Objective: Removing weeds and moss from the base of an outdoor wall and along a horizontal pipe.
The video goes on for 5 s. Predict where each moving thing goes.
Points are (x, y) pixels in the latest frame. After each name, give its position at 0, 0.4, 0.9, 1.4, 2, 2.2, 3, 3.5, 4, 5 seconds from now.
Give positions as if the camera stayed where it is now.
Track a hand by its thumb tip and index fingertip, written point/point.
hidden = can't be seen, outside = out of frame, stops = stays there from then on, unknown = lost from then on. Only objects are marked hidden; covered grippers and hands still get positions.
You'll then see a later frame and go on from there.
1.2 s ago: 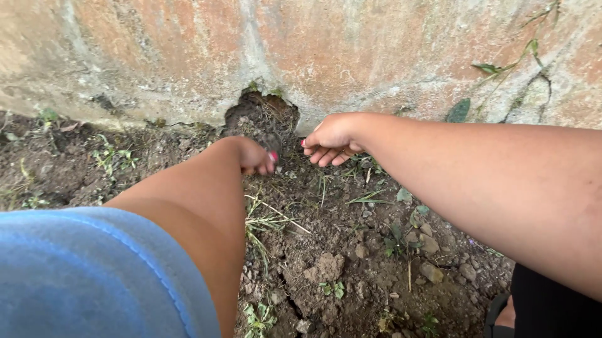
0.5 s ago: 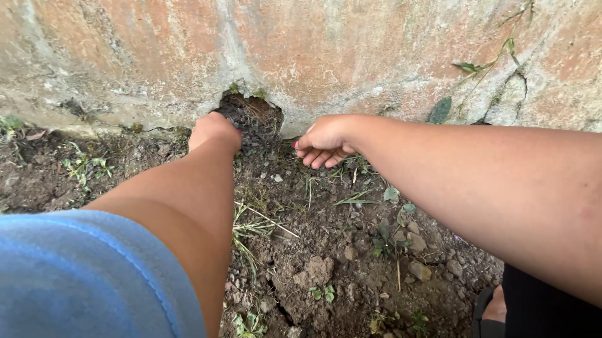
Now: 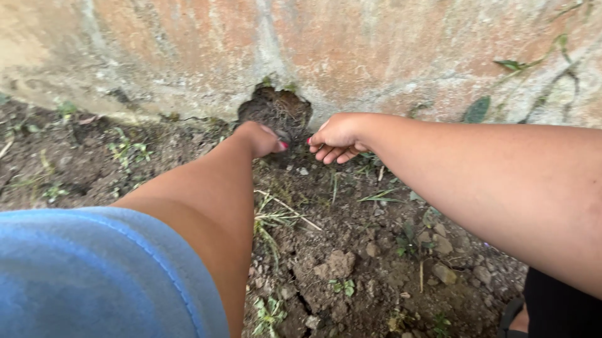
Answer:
clump of weeds with soil-covered roots: (277, 153) (279, 211) stops
left hand: (278, 146)/(270, 140) (287, 173)/(273, 191) (263, 154)/(263, 156) (260, 142)/(259, 156) (257, 144)/(254, 159) (260, 143)/(257, 157) (262, 153)/(258, 159) (262, 148)/(261, 155) (295, 116)/(297, 127) (299, 114)/(268, 122)
right hand: (309, 143)/(314, 152) (303, 136)/(315, 143) (304, 131)/(309, 138) (300, 123)/(304, 126) (298, 126)/(308, 136) (303, 130)/(304, 139) (292, 131)/(308, 139) (305, 129)/(308, 134) (292, 127)/(302, 130) (322, 128)/(329, 141)

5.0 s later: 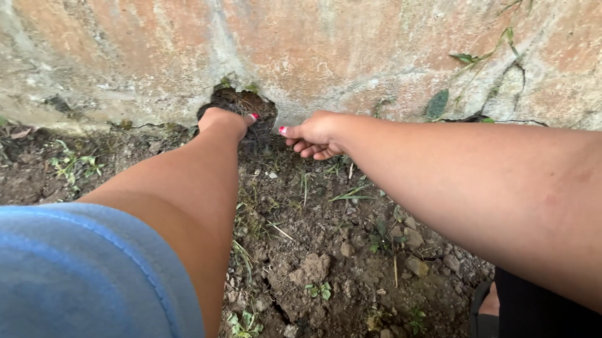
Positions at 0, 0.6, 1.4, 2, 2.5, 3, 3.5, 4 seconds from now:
clump of weeds with soil-covered roots: (247, 211) (247, 211) (247, 211) (247, 211) (247, 211) (247, 211) (248, 222) (261, 117)
left hand: (259, 118)/(226, 127) (261, 153)/(257, 159) (237, 111)/(237, 126) (276, 133)/(279, 128) (260, 119)/(259, 133) (222, 147)/(226, 154) (216, 158)/(221, 163) (207, 146)/(214, 153)
right hand: (282, 132)/(291, 145) (276, 141)/(277, 151) (298, 125)/(299, 131) (370, 108)/(376, 113) (289, 135)/(291, 146) (263, 207)/(255, 152) (256, 240)/(237, 229) (252, 133)/(250, 128)

